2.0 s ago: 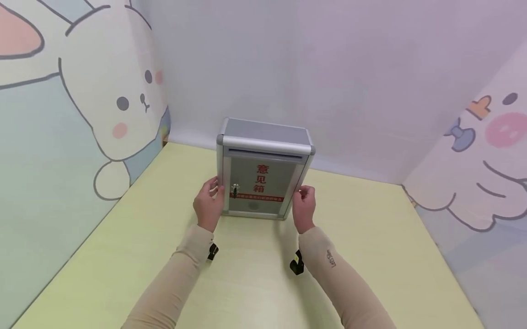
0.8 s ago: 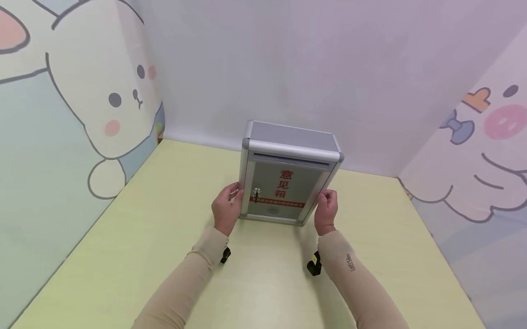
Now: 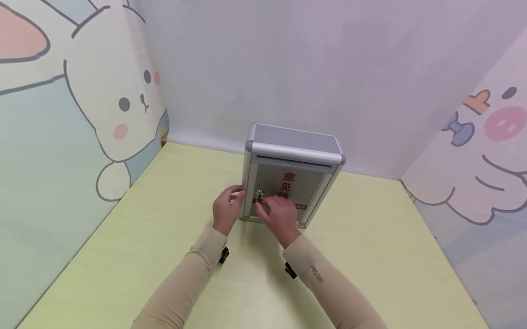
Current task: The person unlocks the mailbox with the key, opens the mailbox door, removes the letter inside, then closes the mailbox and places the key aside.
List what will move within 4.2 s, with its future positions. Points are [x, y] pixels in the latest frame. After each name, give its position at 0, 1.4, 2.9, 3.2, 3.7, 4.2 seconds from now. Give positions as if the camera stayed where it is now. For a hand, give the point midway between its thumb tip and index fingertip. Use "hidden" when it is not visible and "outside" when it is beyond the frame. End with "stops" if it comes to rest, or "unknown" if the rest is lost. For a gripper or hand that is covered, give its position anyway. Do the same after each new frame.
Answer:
small black-headed key: [259, 196] [261, 196] [263, 196] [265, 196] [265, 198] [267, 205]

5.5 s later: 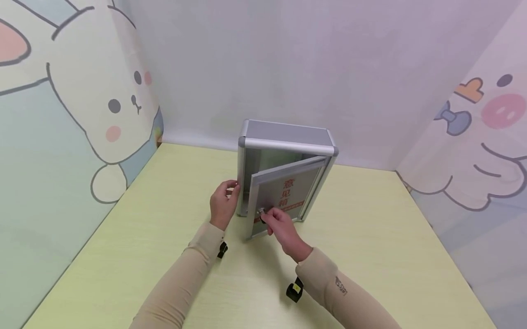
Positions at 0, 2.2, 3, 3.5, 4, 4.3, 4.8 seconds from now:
bunch of green and pink letters: [262, 172] [274, 173] [270, 180] [263, 183] [252, 194] [245, 198] [235, 202]
left hand: [236, 185] [262, 181] [268, 185] [255, 185] [242, 187] [234, 190] [221, 194]

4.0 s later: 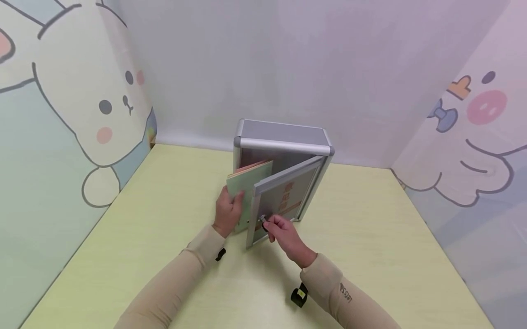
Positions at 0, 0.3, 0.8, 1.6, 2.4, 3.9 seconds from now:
bunch of green and pink letters: [249, 195] [242, 199] [232, 203] [214, 208] [200, 206] [197, 217]
left hand: [238, 188] [230, 191] [217, 196] [195, 201] [177, 194] [167, 203]

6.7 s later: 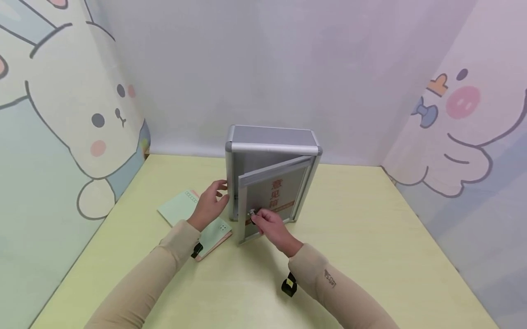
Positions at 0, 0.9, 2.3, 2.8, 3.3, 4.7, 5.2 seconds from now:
small black-headed key: [253, 215] [248, 207] [246, 203] [247, 201] [246, 200] [246, 197] [246, 196]
right hand: [255, 224] [249, 216] [247, 213] [246, 211] [246, 209] [244, 205] [244, 204]

